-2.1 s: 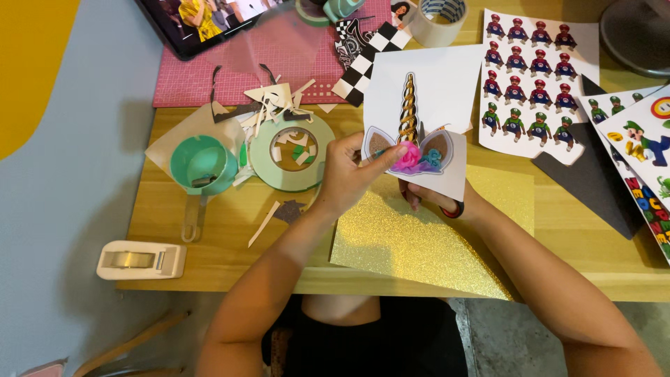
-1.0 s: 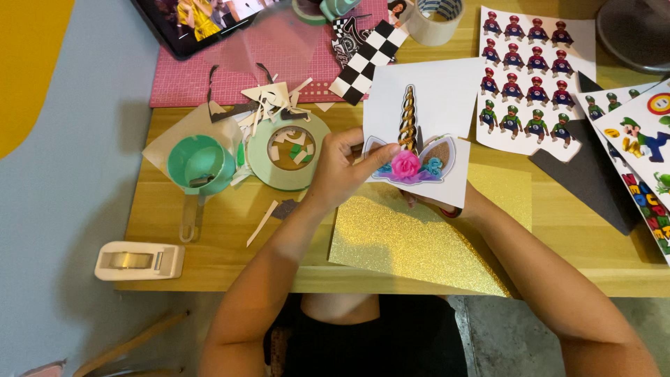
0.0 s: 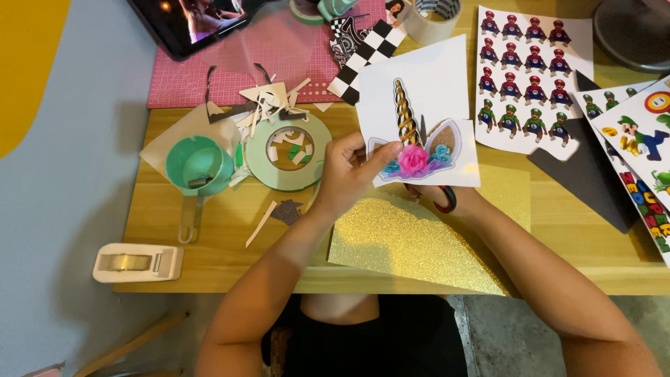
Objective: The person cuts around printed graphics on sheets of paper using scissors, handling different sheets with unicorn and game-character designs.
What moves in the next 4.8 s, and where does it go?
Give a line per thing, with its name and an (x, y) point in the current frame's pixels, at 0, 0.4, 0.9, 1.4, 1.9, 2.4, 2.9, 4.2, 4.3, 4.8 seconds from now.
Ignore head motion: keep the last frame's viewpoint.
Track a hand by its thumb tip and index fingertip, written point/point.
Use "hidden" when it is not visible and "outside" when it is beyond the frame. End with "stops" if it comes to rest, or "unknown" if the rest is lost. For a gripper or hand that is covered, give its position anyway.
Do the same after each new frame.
white paper with unicorn horn print: (418, 119) (413, 126) (407, 132) (419, 133) (419, 130) (412, 137) (410, 144) (413, 136) (412, 134) (420, 136)
red and black scissors: (433, 192) (433, 200) (442, 208) (440, 203) (436, 201) (433, 207) (415, 154) (421, 148) (419, 148) (443, 196)
left hand: (395, 150)/(398, 143) (388, 148)/(391, 142) (383, 143)/(386, 132) (395, 153)/(398, 148) (393, 150)/(397, 144) (386, 143)/(392, 138) (386, 143)/(390, 134) (390, 146)/(393, 141) (386, 143)/(391, 137) (390, 146)/(372, 108)
right hand: (409, 192)/(409, 169) (408, 182)/(410, 156) (411, 181)/(408, 152) (412, 188)/(409, 155) (409, 192)/(405, 159) (407, 187)/(408, 157) (404, 197)/(404, 168) (404, 181)/(401, 164) (403, 178)/(400, 163) (407, 178)/(402, 168)

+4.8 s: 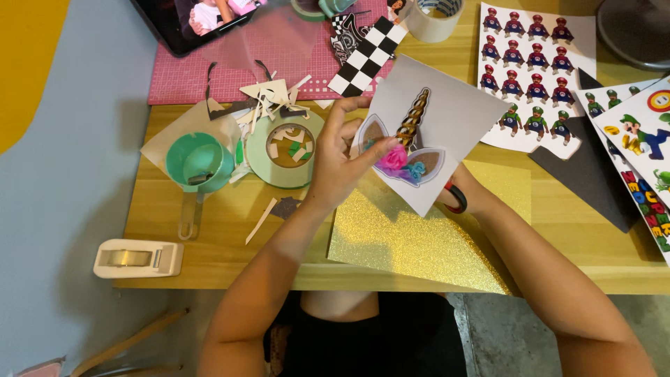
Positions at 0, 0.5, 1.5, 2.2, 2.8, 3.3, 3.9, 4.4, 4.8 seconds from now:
white paper with unicorn horn print: (423, 133) (422, 126) (410, 118) (412, 118) (408, 114) (414, 117) (424, 133) (423, 117) (422, 120)
red and black scissors: (445, 194) (447, 201) (432, 197) (432, 198) (422, 190) (428, 197) (437, 206) (436, 189) (434, 194)
left hand: (393, 143)/(374, 104) (401, 148)/(372, 108) (399, 144)/(363, 104) (397, 145)/(358, 96) (394, 142)/(356, 97) (390, 143)/(357, 101) (401, 153)/(403, 142) (403, 152)/(406, 142) (396, 146)/(400, 139)
right hand: (409, 176)/(404, 165) (403, 175)/(393, 175) (405, 185)/(400, 170) (404, 192)/(399, 179) (400, 184)/(398, 172) (404, 184)/(394, 155) (408, 178)/(397, 153) (411, 184)/(398, 160) (413, 180)/(401, 158)

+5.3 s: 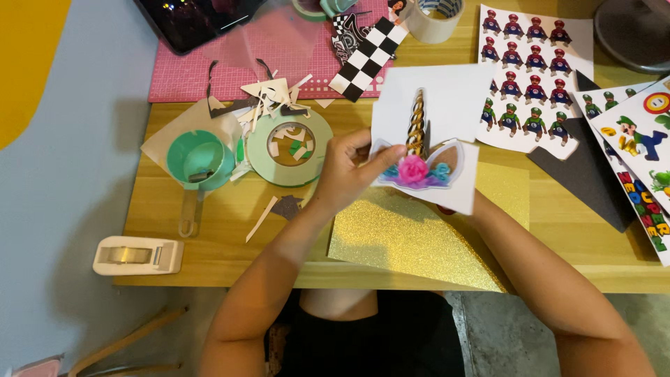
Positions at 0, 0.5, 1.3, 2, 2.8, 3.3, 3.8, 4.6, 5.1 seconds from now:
white paper with unicorn horn print: (427, 135) (430, 127) (421, 137) (426, 146) (414, 155) (420, 159) (422, 162) (416, 162) (419, 171)
red and black scissors: (427, 141) (440, 198) (422, 149) (425, 147) (419, 158) (422, 160) (423, 162) (421, 162) (424, 167)
left hand: (399, 150)/(401, 142) (407, 158)/(412, 152) (391, 145)/(393, 142) (400, 154)/(403, 150) (392, 147)/(394, 142) (392, 147)/(395, 134) (396, 151)/(399, 142) stops
right hand: (411, 168)/(400, 148) (412, 175)/(400, 157) (417, 158)/(407, 144) (426, 157)/(415, 146) (416, 158)/(404, 151) (416, 161)/(403, 155) (419, 158)/(406, 156) (419, 156)/(407, 159) (423, 146)/(408, 154)

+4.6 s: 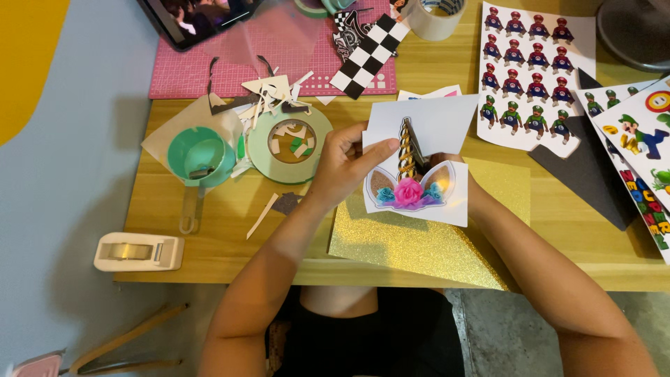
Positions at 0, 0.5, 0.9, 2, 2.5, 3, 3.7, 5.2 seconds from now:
white paper with unicorn horn print: (417, 161) (420, 170) (430, 157) (427, 174) (423, 171) (412, 183) (382, 175) (335, 156)
red and black scissors: (422, 161) (426, 166) (427, 156) (430, 169) (426, 165) (425, 168) (413, 161) (429, 176)
left hand: (393, 145)/(397, 138) (398, 147)/(402, 136) (397, 146)/(400, 136) (401, 150)/(406, 139) (396, 148)/(401, 138) (393, 151)/(397, 141) (371, 140)/(375, 129) (345, 112)/(333, 98)
right hand: (420, 155)/(409, 158) (424, 146)/(410, 153) (430, 165)/(429, 150) (440, 151)/(424, 163) (420, 161)/(425, 149) (407, 175)/(408, 159) (401, 166)/(403, 178) (458, 145)/(417, 194)

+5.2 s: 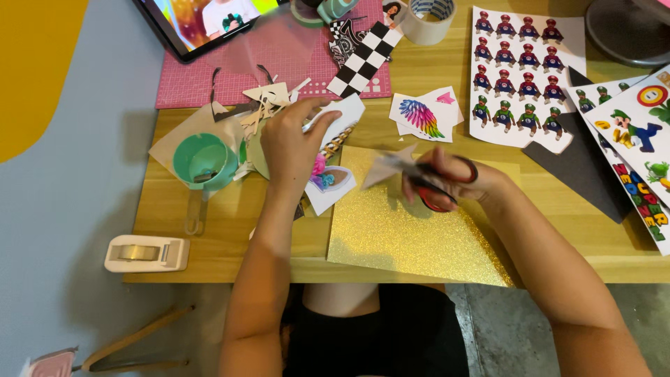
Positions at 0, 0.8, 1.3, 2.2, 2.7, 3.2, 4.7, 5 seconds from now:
white paper with unicorn horn print: (330, 157) (369, 166) (387, 114) (381, 119) (368, 108) (363, 110) (360, 124) (360, 123)
red and black scissors: (421, 174) (436, 135) (443, 132) (437, 147) (426, 157) (421, 163) (412, 173) (412, 171)
left hand: (339, 115)/(327, 102) (381, 141)/(374, 116) (374, 134)/(372, 129) (375, 135)/(373, 131) (349, 120)/(338, 103) (328, 105)/(313, 83) (387, 147)/(386, 152) (386, 148)/(383, 154)
right hand: (446, 143)/(410, 193) (413, 143)/(420, 153) (422, 140)/(417, 126) (416, 152)/(419, 152) (406, 166)/(413, 166) (404, 175)/(410, 180) (400, 189)/(397, 185) (402, 189)/(396, 185)

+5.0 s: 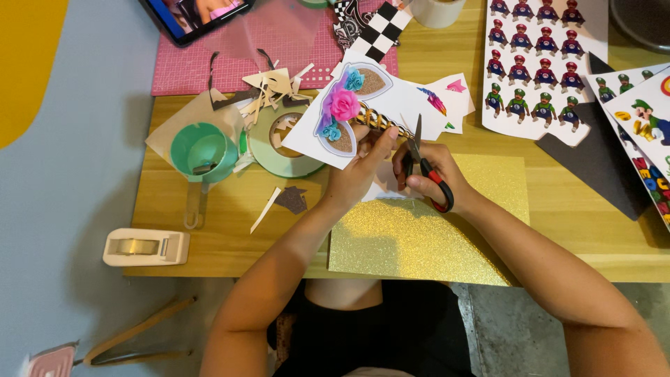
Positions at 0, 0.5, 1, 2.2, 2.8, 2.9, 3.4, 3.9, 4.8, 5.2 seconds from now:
white paper with unicorn horn print: (364, 110) (363, 108) (372, 90) (377, 92) (372, 91) (376, 89) (386, 97) (385, 94) (378, 93) (384, 95)
left hand: (392, 137)/(389, 143) (391, 136)/(387, 146) (391, 131)/(384, 138) (392, 132)/(389, 139) (390, 133)/(386, 138) (386, 130)/(388, 134) (391, 135)/(392, 132) (394, 132)/(395, 133) (389, 129)/(390, 130) (385, 131)/(384, 130)
right hand: (408, 181)/(402, 177) (407, 182)/(410, 182) (397, 187)/(413, 186) (402, 183)/(405, 184) (399, 181)/(407, 186) (400, 183)/(407, 186) (402, 188)/(410, 139) (399, 187)/(404, 143) (411, 180)/(409, 126) (407, 186)/(410, 122)

